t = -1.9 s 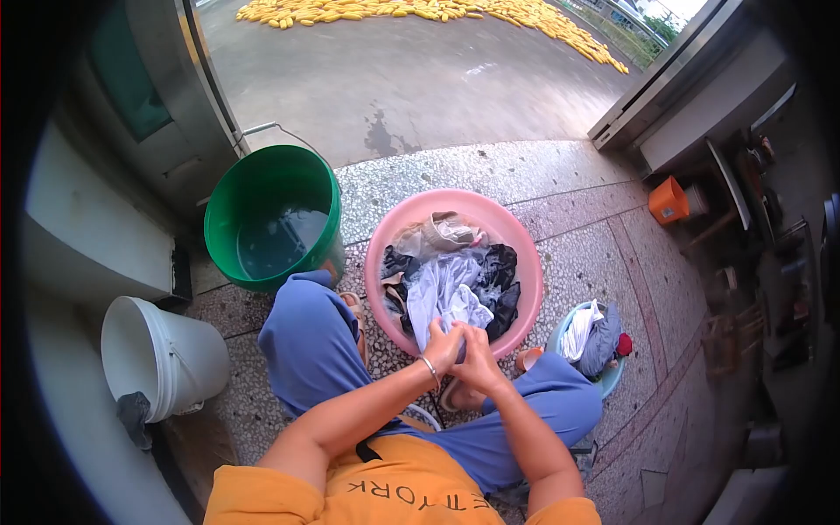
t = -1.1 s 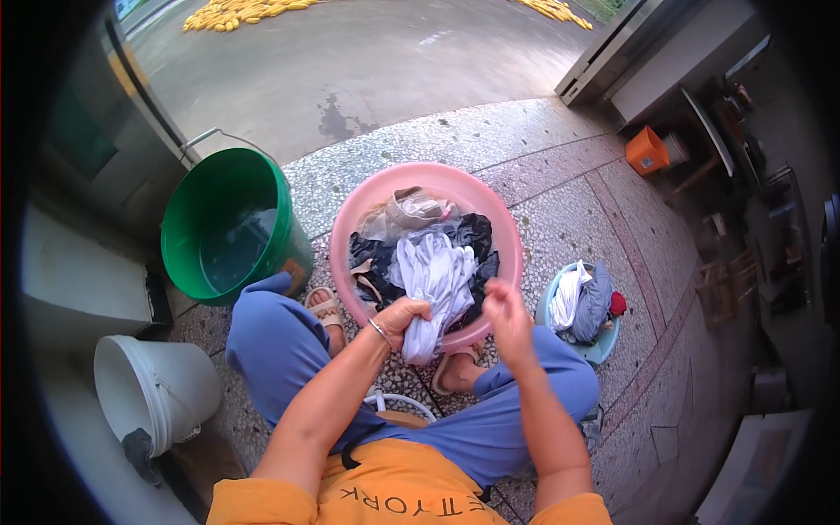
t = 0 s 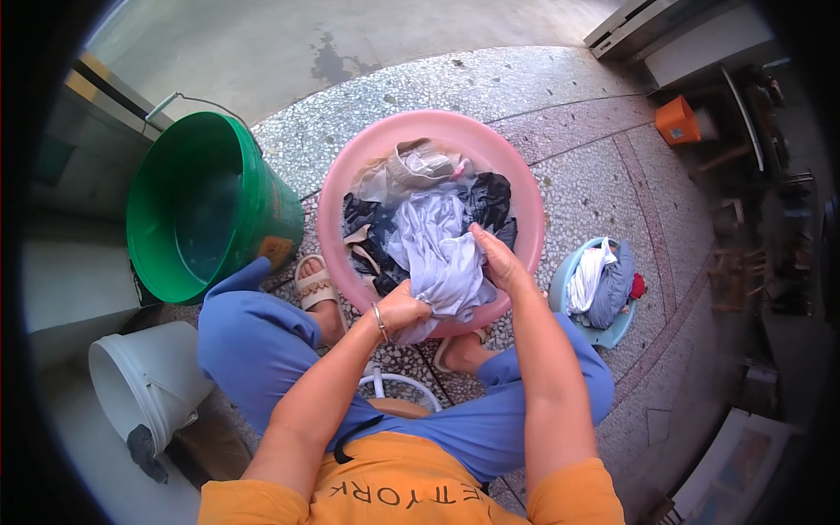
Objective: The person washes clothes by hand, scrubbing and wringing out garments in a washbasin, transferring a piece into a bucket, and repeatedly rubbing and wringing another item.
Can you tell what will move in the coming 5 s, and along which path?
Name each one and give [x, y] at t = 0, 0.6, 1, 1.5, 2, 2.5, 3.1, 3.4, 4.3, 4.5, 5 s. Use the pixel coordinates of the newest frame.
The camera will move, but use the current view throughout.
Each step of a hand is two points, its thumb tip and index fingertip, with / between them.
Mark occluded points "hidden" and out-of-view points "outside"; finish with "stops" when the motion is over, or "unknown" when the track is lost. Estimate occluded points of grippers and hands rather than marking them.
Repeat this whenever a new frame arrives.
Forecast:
light lavender garment: [437, 259] [430, 254] [422, 251] [418, 265] [455, 305] [443, 351] [467, 269] [454, 276] [463, 243] [467, 235] [467, 244]
left hand: [429, 315]/[442, 295] [435, 263]/[446, 272] [431, 265]/[442, 280] [429, 282]/[455, 279] [409, 233]/[458, 235] [398, 236]/[452, 247] [437, 241]/[474, 249] [444, 252]/[491, 258] [457, 283]/[443, 224] [478, 264]/[456, 222] [424, 235]/[497, 233]
right hand: [474, 226]/[461, 230] [450, 240]/[454, 257] [447, 242]/[450, 256] [439, 362]/[444, 303] [467, 406]/[468, 378] [486, 509]/[469, 482] [507, 225]/[484, 233] [461, 264]/[432, 264] [467, 185]/[493, 168] [467, 191]/[494, 160] [525, 197]/[494, 179]

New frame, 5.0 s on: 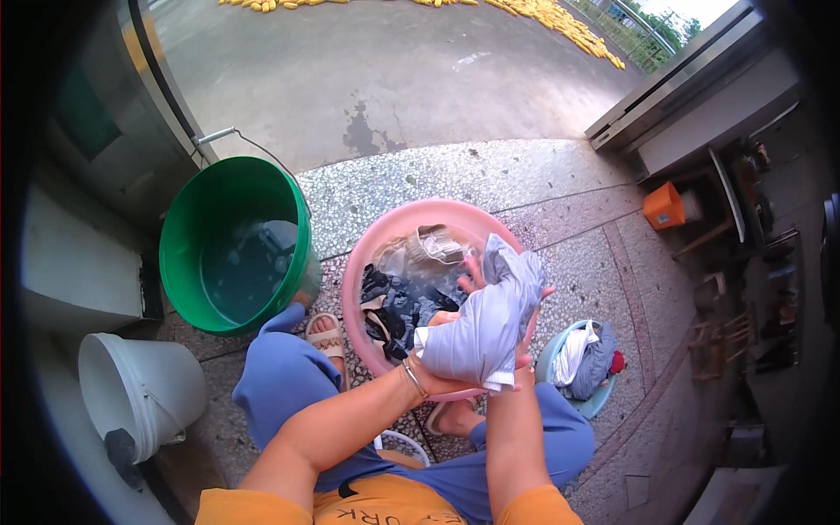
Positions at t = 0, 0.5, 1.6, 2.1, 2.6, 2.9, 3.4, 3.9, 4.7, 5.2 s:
light lavender garment: [486, 322] [493, 317] [448, 345] [472, 329] [479, 302] [477, 301] [435, 335] [449, 322] [476, 295] [449, 215]
left hand: [462, 312]/[515, 315] [497, 350]/[477, 294] [452, 306]/[469, 334] [432, 283]/[448, 281] [485, 293]/[495, 285] [500, 344]/[509, 338] [458, 381]/[465, 372] [459, 383]/[464, 379] [452, 266]/[432, 240] [437, 245]/[418, 197]
right hand: [533, 286]/[509, 269] [494, 266]/[498, 259] [466, 391]/[462, 380] [506, 365]/[527, 351] [489, 280]/[489, 279] [462, 274]/[462, 266] [425, 302]/[425, 292] [423, 310]/[417, 307] [523, 255]/[528, 257] [556, 241]/[544, 228]

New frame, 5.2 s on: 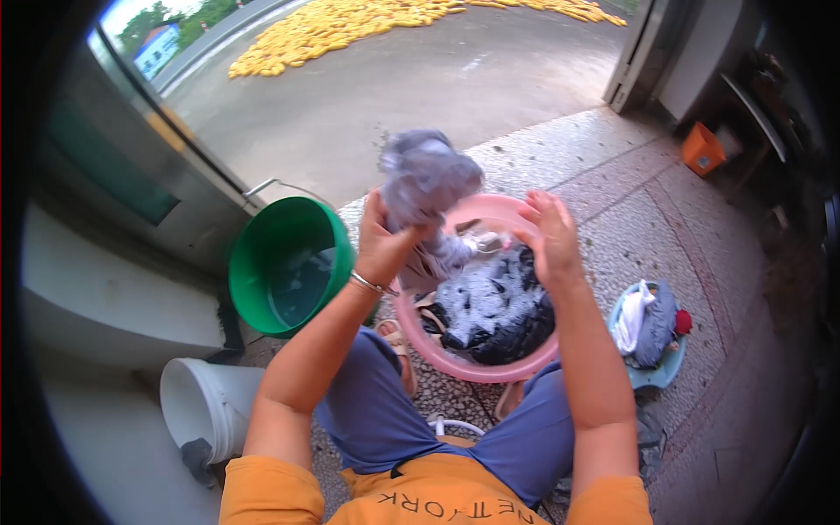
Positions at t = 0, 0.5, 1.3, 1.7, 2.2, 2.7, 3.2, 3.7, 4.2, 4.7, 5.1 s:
light lavender garment: [425, 197] [272, 243] [299, 299] [308, 324] [302, 284] stops
beige elastic-waist pants: [478, 241] [478, 241] [478, 241] [482, 257] [462, 267] [453, 280] [461, 282] [466, 220] [512, 101] [497, 274] [483, 300]
left hand: [429, 225]/[406, 192] [287, 254]/[260, 231] [321, 299]/[321, 287] [321, 299]/[325, 293] [297, 233]/[300, 221] [456, 329]/[447, 316] [450, 267]/[462, 261] [373, 139]/[386, 127] outside [435, 256]/[435, 259] [415, 281]/[420, 278]
right hand: [540, 196]/[533, 190] [513, 231]/[509, 232] [483, 298]/[487, 283] [464, 288]/[473, 280] [476, 321]/[482, 314] [449, 360]/[448, 353] [464, 317]/[461, 314] [562, 161]/[557, 152] outside [564, 226]/[553, 202] [590, 260]/[581, 251]

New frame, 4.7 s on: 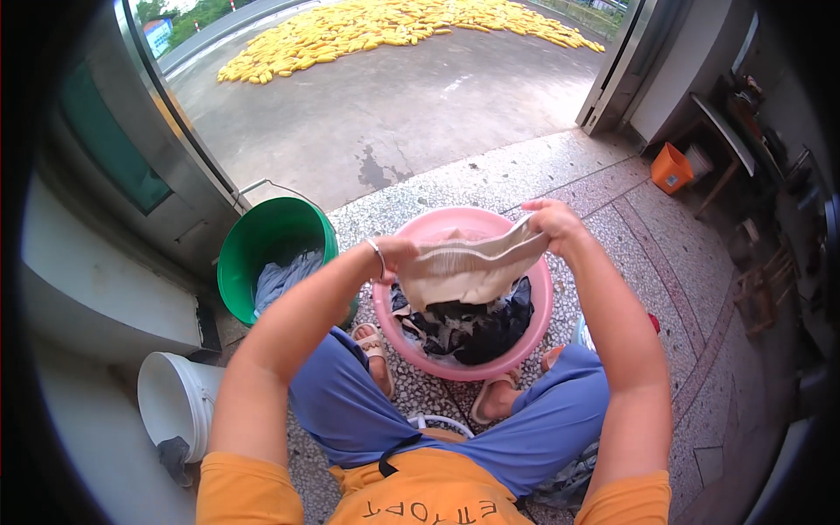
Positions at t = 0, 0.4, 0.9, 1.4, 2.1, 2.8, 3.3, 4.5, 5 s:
beige elastic-waist pants: [466, 269] [454, 291] [461, 132] [458, 220] [445, 285] [456, 272] [476, 244] [445, 301] [454, 301]
left hand: [408, 257]/[407, 260] [389, 279]/[393, 277] outside [406, 172]/[394, 177] [427, 312]/[432, 295] [409, 297]/[419, 289] [398, 201]/[411, 211] [423, 313]/[434, 323] [428, 312]/[436, 320]
right hand: [526, 226]/[516, 205] [551, 257]/[543, 249] [688, 14]/outside [552, 176]/[538, 174] [468, 307]/[459, 284] [513, 289]/[502, 286] [570, 223]/[557, 223] [485, 329]/[495, 319] [562, 344]/[562, 344]

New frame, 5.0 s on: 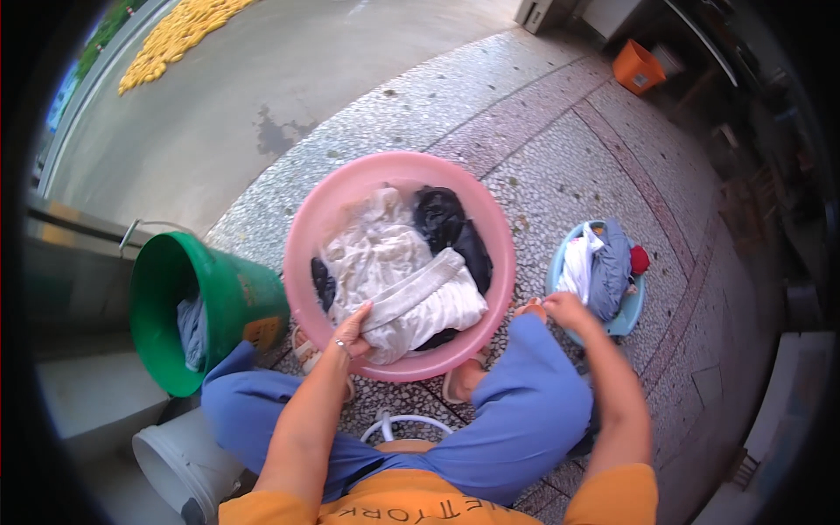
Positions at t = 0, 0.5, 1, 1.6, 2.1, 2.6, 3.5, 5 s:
beige elastic-waist pants: [396, 278] [391, 285] [394, 283] [391, 283] [387, 282] [383, 284] [382, 284] [331, 273]
left hand: [367, 301]/[380, 304] [357, 307]/[370, 309] [357, 309]/[368, 308] [372, 325]/[380, 315] [385, 346]/[391, 319] [371, 337]/[386, 330] [364, 339]/[375, 338] [359, 256]/[378, 273]
right hand: [540, 306]/[540, 303] [512, 324]/[516, 315] [516, 324]/[518, 315] [515, 322]/[524, 310] [478, 279]/[478, 287] [385, 325]/[387, 323] [373, 352]/[372, 338] [331, 297]/[348, 304]

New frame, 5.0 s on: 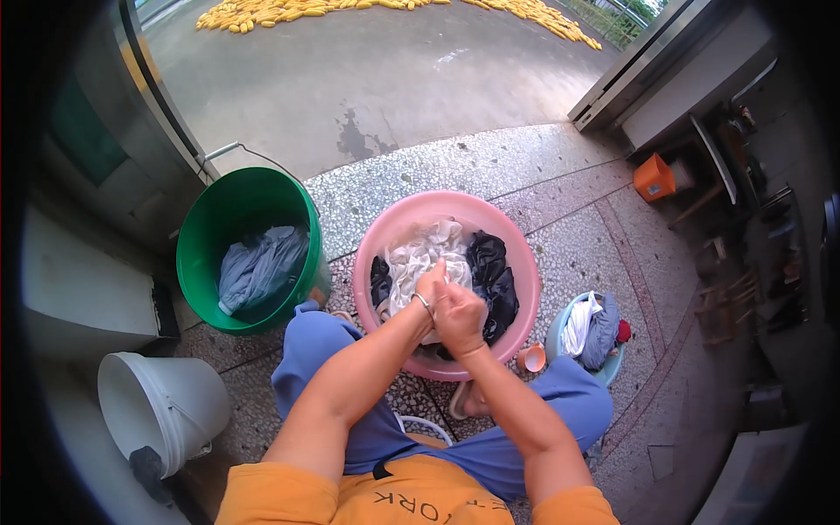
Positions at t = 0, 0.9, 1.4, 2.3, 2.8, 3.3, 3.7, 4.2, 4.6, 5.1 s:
beige elastic-waist pants: [428, 266] [448, 283] [460, 283] [446, 275] [445, 278] [467, 290] [447, 275] [436, 277] [434, 273] [427, 277]
left hand: [443, 264]/[452, 282] [468, 313]/[446, 302] [443, 263]/[442, 268] [457, 283]/[467, 296] [484, 314]/[471, 306] [456, 270]/[459, 271] [457, 270]/[468, 275] [458, 275]/[463, 285] [454, 278]/[459, 289] [439, 286]/[446, 294]
right hand: [445, 279]/[448, 290] [495, 282]/[503, 297] [496, 290]/[497, 284] [469, 284]/[471, 296] [489, 286]/[489, 297] [508, 286]/[506, 278] [471, 265]/[471, 282] [468, 281]/[466, 297] [459, 293]/[455, 306] [439, 315]/[438, 326]

